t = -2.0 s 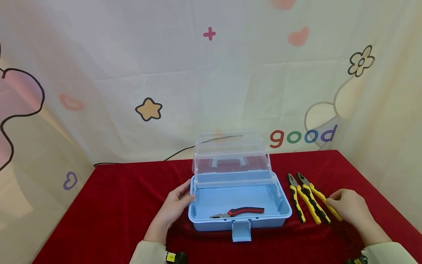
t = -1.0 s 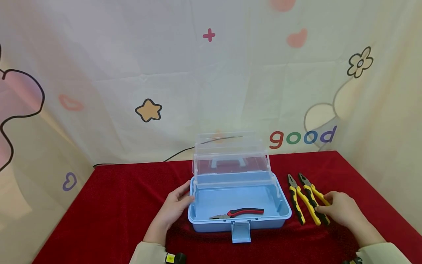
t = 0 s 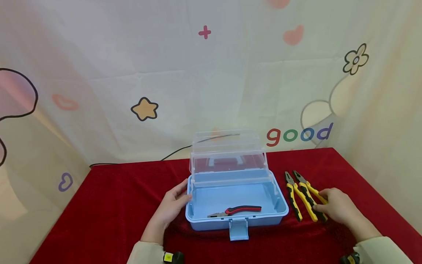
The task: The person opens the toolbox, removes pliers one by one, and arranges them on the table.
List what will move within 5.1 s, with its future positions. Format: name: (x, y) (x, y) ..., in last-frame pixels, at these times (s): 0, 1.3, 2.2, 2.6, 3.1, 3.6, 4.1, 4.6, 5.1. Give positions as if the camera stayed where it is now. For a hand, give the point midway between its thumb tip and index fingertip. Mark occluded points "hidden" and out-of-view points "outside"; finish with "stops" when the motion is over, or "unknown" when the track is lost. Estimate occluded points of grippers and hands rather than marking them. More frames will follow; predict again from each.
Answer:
right hand: (311, 196) (303, 188) (287, 184) (280, 185) (273, 187) (263, 189) (255, 193) (251, 196) (248, 199)

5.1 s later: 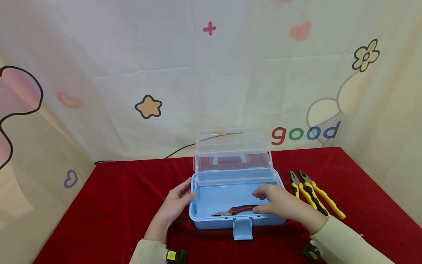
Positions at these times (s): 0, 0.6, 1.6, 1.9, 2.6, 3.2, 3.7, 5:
red and black pliers: (237, 210) (237, 210) (236, 210) (234, 205) (234, 204) (236, 203) (239, 202) (245, 196)

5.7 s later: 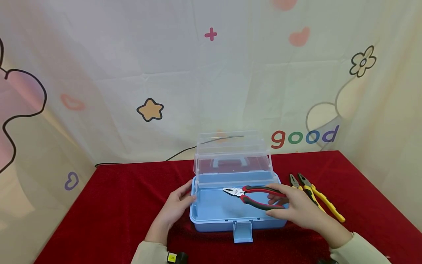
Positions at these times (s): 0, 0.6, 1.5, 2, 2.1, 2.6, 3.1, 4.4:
red and black pliers: (251, 196) (260, 194) (274, 189) (284, 187) (285, 187) (294, 186) (301, 186) (315, 184)
right hand: (264, 195) (272, 194) (285, 192) (293, 191) (295, 191) (303, 190) (308, 190) (321, 190)

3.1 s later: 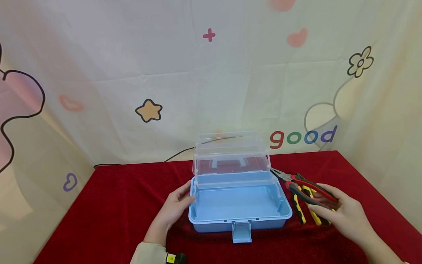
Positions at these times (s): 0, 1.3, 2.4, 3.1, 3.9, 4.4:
red and black pliers: (300, 186) (314, 184) (324, 185) (331, 186) stops
right hand: (307, 190) (320, 190) (329, 190) (335, 191) stops

